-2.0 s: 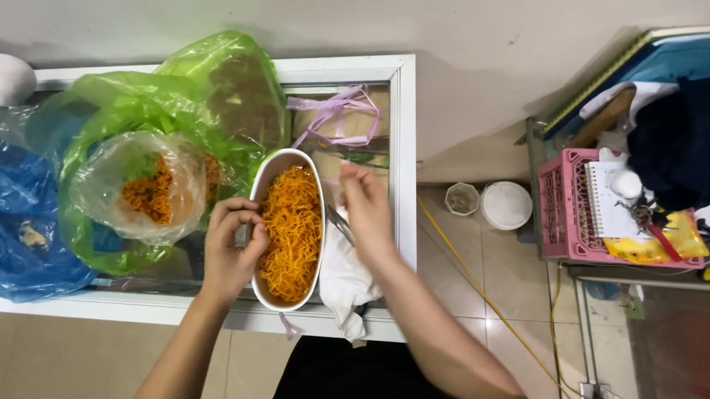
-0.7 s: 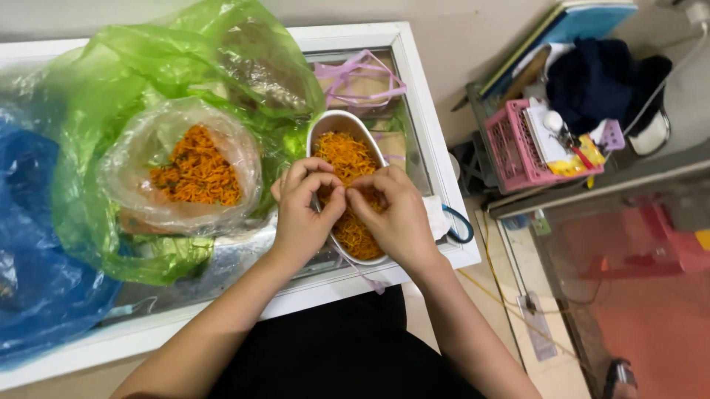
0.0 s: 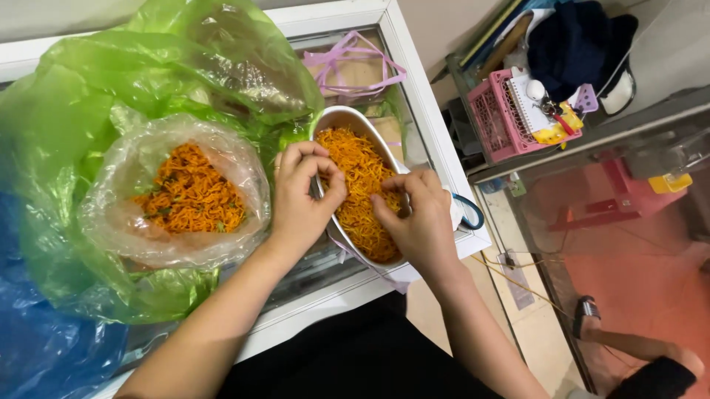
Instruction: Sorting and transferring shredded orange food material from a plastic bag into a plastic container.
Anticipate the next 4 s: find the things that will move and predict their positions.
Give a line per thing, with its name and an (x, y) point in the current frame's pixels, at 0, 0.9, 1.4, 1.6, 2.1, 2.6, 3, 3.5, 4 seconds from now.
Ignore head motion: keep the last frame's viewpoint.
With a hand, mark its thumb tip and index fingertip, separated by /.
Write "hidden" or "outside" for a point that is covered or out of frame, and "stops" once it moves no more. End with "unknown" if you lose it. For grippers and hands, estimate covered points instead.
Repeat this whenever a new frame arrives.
orange food strip: (345, 186) (357, 188) (362, 188) (341, 175) (348, 182) (349, 187) (349, 188) stops
left hand: (339, 180)/(332, 175) (348, 193)/(346, 186) (344, 192)/(342, 185) (336, 181)/(333, 176) (343, 190)/(339, 182) (345, 196)/(342, 188) (345, 196)/(341, 189) (347, 200)/(342, 192) (345, 202)/(340, 196)
right hand: (376, 199)/(388, 187) (363, 201)/(372, 188) (379, 196)/(383, 190) (391, 190)/(395, 186) (376, 188)/(371, 177) (353, 192)/(360, 186) (354, 194)/(359, 188) (355, 198)/(361, 190) (355, 202)/(360, 193)

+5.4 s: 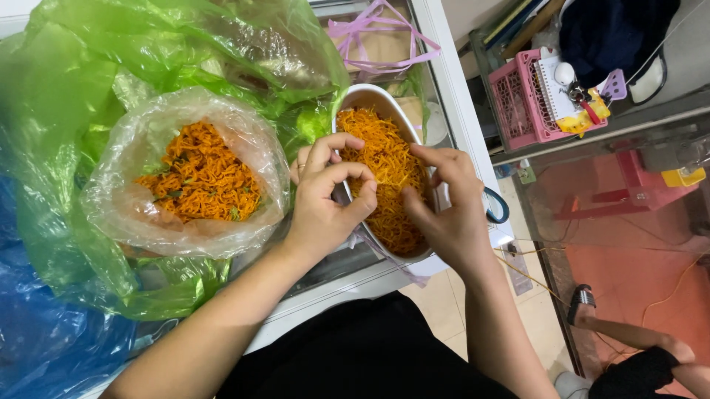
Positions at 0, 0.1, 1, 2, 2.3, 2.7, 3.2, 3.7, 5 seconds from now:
left hand: (378, 192)/(369, 187) (376, 192)/(369, 186) (377, 199)/(365, 194) (366, 183)/(364, 171) (362, 192)/(357, 155) (338, 181)/(338, 161) (352, 165)/(357, 146) (350, 172)/(352, 151) (351, 166)/(354, 155)
right hand: (406, 189)/(413, 149) (397, 197)/(402, 156) (399, 180)/(405, 176) (397, 174)/(406, 148) (270, 203)/(257, 178) (217, 249)/(210, 246) (237, 194)/(233, 170) (244, 199)/(245, 173) (376, 163)/(381, 152)

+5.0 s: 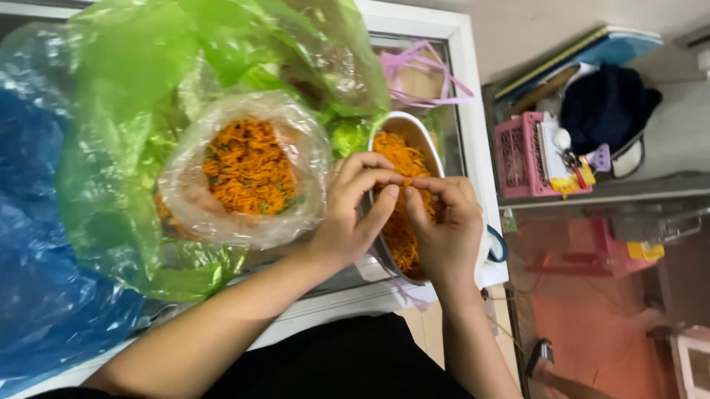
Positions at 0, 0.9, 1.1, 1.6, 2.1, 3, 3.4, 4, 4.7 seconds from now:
orange food strip: (406, 182) (412, 200) stops
left hand: (393, 192)/(396, 182) (407, 210)/(409, 195) (407, 210)/(407, 197) (407, 207)/(407, 196) (408, 204)/(405, 193) (406, 211)/(409, 202) stops
right hand: (410, 192)/(417, 182) (415, 212)/(415, 208) (417, 210)/(416, 209) (420, 209)/(420, 211) (421, 207)/(425, 206) (413, 213)/(424, 206) (424, 211)/(426, 208) (438, 203)/(440, 198) (415, 211)/(423, 207)

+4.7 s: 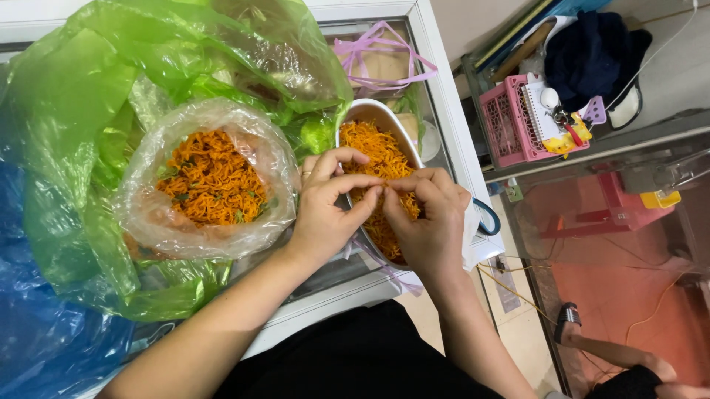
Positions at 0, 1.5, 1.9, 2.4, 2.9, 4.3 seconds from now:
left hand: (376, 193)/(379, 183) (378, 197)/(377, 189) (372, 191)/(369, 184) (380, 202)/(375, 192) (378, 211)/(371, 202) (363, 188)/(357, 171)
right hand: (385, 193)/(393, 188) (389, 194)/(393, 186) (424, 179)/(423, 177) (391, 192)/(392, 186) (389, 199)/(391, 196) (351, 170)/(349, 155)

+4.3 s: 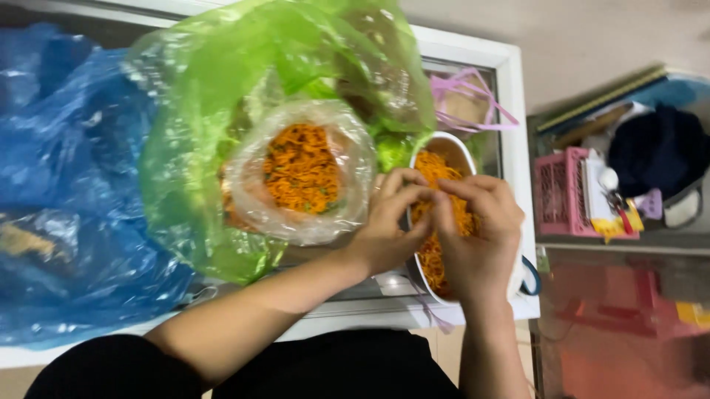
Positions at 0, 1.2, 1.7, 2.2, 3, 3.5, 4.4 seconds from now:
thick orange food piece: hidden hidden hidden hidden hidden (307, 150) (299, 169)
left hand: (434, 215)/(434, 198) (426, 201)/(435, 197) (435, 203)/(438, 190) (426, 191)/(430, 178) (422, 193)/(424, 160) (424, 199)/(427, 192) (425, 198)/(428, 193)
right hand: (439, 195)/(444, 182) (306, 185)/(303, 156) (325, 186)/(321, 132) (335, 190)/(326, 126) (314, 189)/(312, 133) (314, 203)/(300, 172) (294, 181)/(306, 155)

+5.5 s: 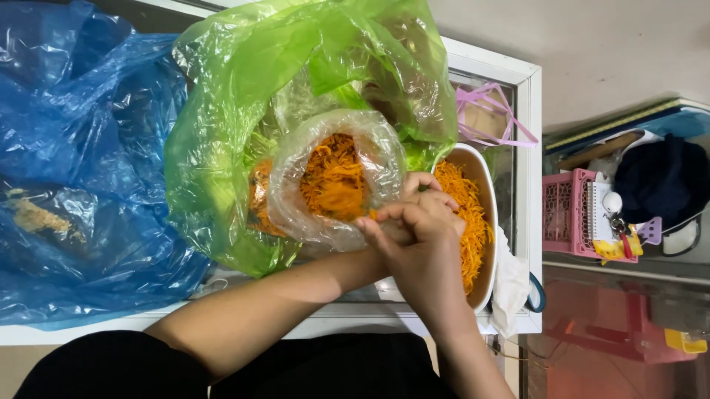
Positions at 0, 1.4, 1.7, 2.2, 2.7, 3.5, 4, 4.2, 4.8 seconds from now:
thick orange food piece: (373, 215) (482, 237) (476, 237) (485, 240) (483, 236) (481, 240) (478, 241) (483, 239) (499, 235)
left hand: (455, 227)/(453, 218) (471, 245)/(465, 233) (465, 237)/(462, 227) (470, 244)/(467, 234) (472, 247)/(467, 236) (472, 249)/(466, 239) (466, 240)/(464, 231) (468, 246)/(465, 236) (471, 241)/(475, 233)
right hand: (362, 225)/(382, 217) (480, 247)/(491, 237) (472, 245)/(493, 244) (495, 248)/(504, 245) (488, 240)/(499, 236) (490, 246)/(493, 240) (487, 253)/(489, 247) (493, 246)/(499, 241) (511, 252)/(507, 244)

